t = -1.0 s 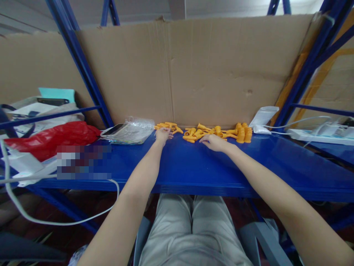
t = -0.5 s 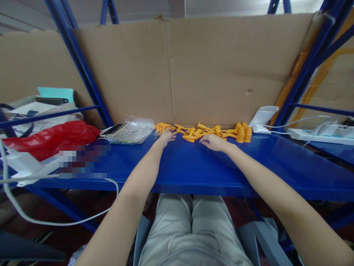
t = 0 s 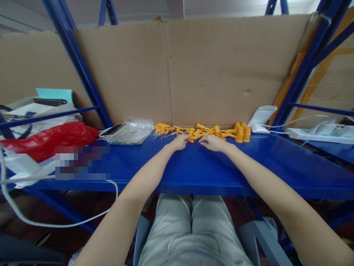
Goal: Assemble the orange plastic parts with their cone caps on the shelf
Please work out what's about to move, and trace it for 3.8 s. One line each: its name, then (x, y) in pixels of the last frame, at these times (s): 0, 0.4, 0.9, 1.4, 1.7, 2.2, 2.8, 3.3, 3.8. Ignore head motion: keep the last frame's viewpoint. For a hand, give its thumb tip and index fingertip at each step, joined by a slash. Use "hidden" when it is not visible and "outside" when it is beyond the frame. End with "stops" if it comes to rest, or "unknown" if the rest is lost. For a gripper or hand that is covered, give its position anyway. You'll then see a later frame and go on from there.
orange plastic cone cap: hidden (189, 132) (198, 134) (200, 134) (196, 134) stops
left hand: (185, 141)/(191, 135) (183, 135)/(187, 134) (192, 133)/(200, 133) (203, 139)/(205, 131) (198, 138)/(198, 133) (192, 134)/(191, 130) (189, 133)/(192, 129) (190, 134)/(193, 130) (194, 135)/(196, 132)
right hand: (201, 142)/(196, 145) (201, 143)/(197, 145) (204, 134)/(200, 123) (211, 130)/(203, 128) (207, 129)/(199, 128) (201, 133)/(197, 130) (201, 135)/(195, 130) (203, 136)/(197, 133) (204, 135)/(200, 133)

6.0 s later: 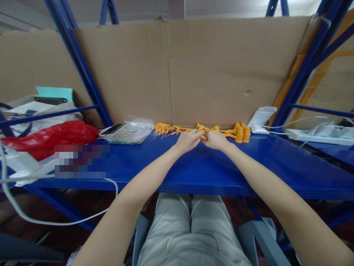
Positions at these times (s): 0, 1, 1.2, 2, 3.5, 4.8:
left hand: (199, 137)/(203, 133) (202, 141)/(203, 138) (200, 142)/(200, 140) (194, 140)/(196, 139) (188, 136)/(190, 133) (198, 138)/(199, 137)

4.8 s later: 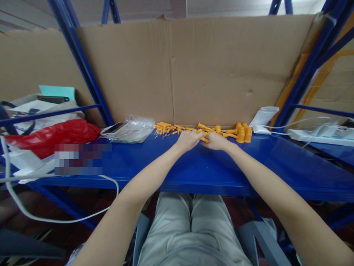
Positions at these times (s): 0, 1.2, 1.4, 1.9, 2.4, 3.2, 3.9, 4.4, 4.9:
left hand: (199, 138)/(200, 136) (196, 138)/(197, 139) (196, 142)/(195, 143) (195, 137)/(196, 135) (199, 138)/(200, 137) (198, 138)/(201, 136) (197, 139)/(199, 139) (199, 144)/(198, 145) (195, 138)/(195, 137)
right hand: (203, 143)/(203, 144) (205, 136)/(205, 137) (204, 137)/(204, 138) (201, 139)/(202, 137) (201, 142)/(198, 144) (201, 140)/(202, 139) stops

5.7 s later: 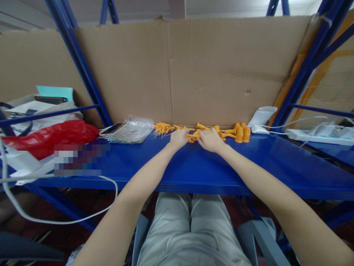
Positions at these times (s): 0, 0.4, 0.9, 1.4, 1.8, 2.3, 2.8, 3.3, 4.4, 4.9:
orange T-handle hook tool: (191, 140) (191, 140) (192, 139) (191, 140) (192, 140) (193, 140) (194, 139) (192, 136) (187, 127) (189, 128)
orange plastic cone cap: (196, 135) (198, 134) (201, 132) (203, 132) (205, 131) (207, 132) (209, 131) (220, 123) (241, 139) hidden
left hand: (189, 136)/(188, 135) (191, 136)/(189, 134) (195, 138)/(192, 138) (198, 139)/(194, 140) (198, 138)/(195, 139) (201, 137)/(195, 140) (201, 137)/(197, 140) (193, 134)/(194, 139) (187, 129)/(189, 132) (189, 130)/(190, 133)
right hand: (197, 138)/(199, 136) (199, 135)/(199, 132) (205, 130)/(200, 129) (207, 129)/(202, 128) (208, 129)/(205, 127) (209, 129)/(206, 127) (211, 128)/(207, 126) (221, 123)/(217, 122) (235, 136)/(240, 136) unknown

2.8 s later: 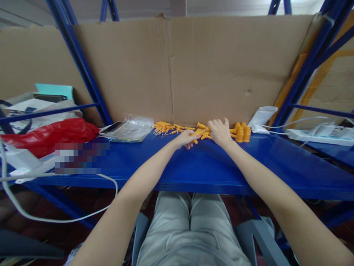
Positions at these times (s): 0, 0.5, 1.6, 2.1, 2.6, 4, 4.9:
orange T-handle hook tool: (195, 138) (193, 135) (188, 127) (190, 127) (188, 131) (206, 122) (199, 124)
orange plastic cone cap: (209, 130) (220, 123) (241, 138) hidden hidden (246, 138) (246, 138)
left hand: (201, 136)/(197, 140) (193, 133)/(194, 138) (188, 128)/(189, 131) (189, 129)/(190, 132) (190, 134)/(190, 132) (200, 134)/(200, 135) (195, 133)/(196, 134)
right hand: (212, 127)/(207, 126) (221, 122)/(217, 121) (235, 136)/(240, 136) unknown

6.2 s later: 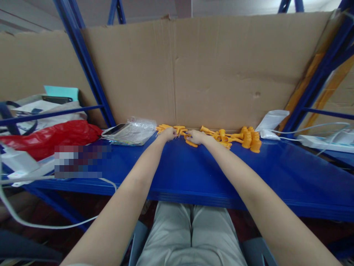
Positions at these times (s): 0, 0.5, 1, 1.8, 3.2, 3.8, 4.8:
orange plastic cone cap: hidden (183, 132) (189, 126) (191, 133) (194, 136) (194, 138) (206, 131)
left hand: (174, 137)/(175, 138) (178, 132)/(180, 133) (187, 131)/(186, 122) (192, 137)/(193, 133) (195, 139)/(195, 136) (194, 140)/(194, 137) (199, 140)/(194, 143)
right hand: (187, 138)/(185, 134) (186, 135)/(187, 132) (195, 121)/(191, 122) (206, 133)/(203, 133) (204, 135)/(202, 133) (205, 138)/(202, 137) (210, 131)/(207, 129)

